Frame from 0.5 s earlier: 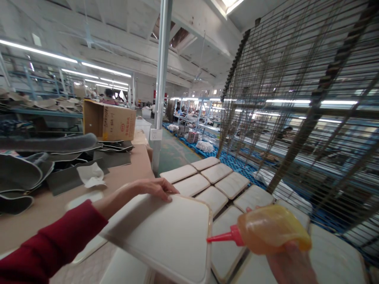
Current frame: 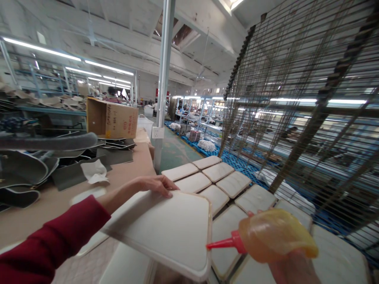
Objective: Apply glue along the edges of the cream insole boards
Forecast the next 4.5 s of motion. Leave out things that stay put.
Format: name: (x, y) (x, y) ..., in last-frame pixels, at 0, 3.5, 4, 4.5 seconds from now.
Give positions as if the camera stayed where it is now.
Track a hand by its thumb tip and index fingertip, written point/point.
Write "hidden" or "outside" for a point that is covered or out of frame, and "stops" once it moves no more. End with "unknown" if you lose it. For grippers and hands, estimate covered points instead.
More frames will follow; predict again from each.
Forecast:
glue squeeze bottle with red nozzle: (272, 236) hidden hidden (290, 230)
cream rounded insole board: (161, 229) (172, 222) (171, 205) (168, 212)
left hand: (173, 199)/(180, 199) (174, 188)/(177, 189) (174, 177)/(173, 179) (165, 189)/(171, 186)

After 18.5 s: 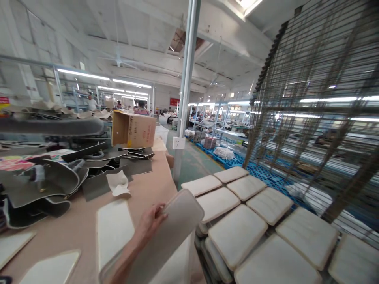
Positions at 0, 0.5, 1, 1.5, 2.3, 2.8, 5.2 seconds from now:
cream rounded insole board: (159, 241) (165, 223) (197, 245) outside outside outside outside
left hand: (166, 217)/(168, 211) (182, 216)/(189, 211) (231, 236)/(225, 237) outside unknown

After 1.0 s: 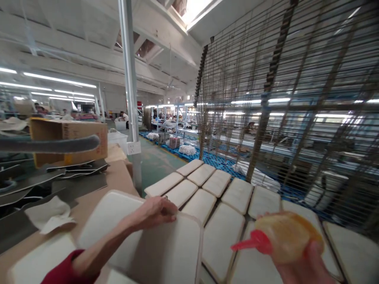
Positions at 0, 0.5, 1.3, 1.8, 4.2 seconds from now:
glue squeeze bottle with red nozzle: hidden (313, 232) (319, 244) (307, 240) hidden
cream rounded insole board: (145, 241) (179, 271) outside outside outside
left hand: (174, 219)/(172, 222) (216, 272)/(214, 258) outside outside (185, 243)/(182, 246)

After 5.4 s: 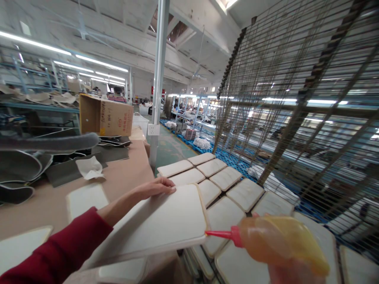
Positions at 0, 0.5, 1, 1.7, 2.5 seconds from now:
glue squeeze bottle with red nozzle: hidden hidden (263, 220) (251, 221) hidden
cream rounded insole board: (153, 225) (156, 232) (160, 229) (160, 235) (162, 231)
left hand: (177, 192)/(175, 197) (176, 190)/(174, 195) (174, 191)/(168, 195) (173, 190)/(168, 194) (178, 183)/(171, 188)

